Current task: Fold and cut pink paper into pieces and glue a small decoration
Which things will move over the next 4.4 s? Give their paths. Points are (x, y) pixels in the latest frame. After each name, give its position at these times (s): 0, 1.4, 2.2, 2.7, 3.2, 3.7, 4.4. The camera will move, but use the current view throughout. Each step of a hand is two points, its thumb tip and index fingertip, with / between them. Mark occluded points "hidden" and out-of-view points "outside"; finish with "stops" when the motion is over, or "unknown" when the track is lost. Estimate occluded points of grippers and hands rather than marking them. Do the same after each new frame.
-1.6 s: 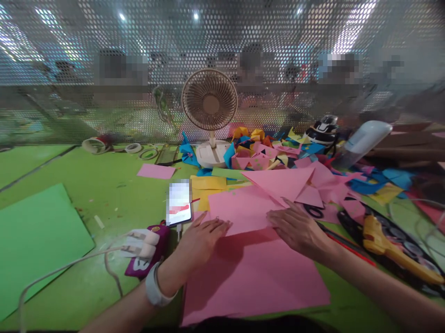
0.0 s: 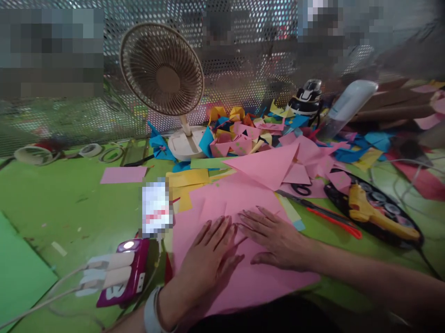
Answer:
folded pink paper sheet: (234, 225) (233, 219) (235, 215) (237, 216) (235, 219) (235, 219) (228, 213)
left hand: (238, 257)/(239, 229) (238, 260)/(237, 226) (240, 267)/(238, 226) (244, 281)/(244, 232) (230, 304)/(238, 250) (221, 305)/(231, 254) (220, 243)/(211, 211)

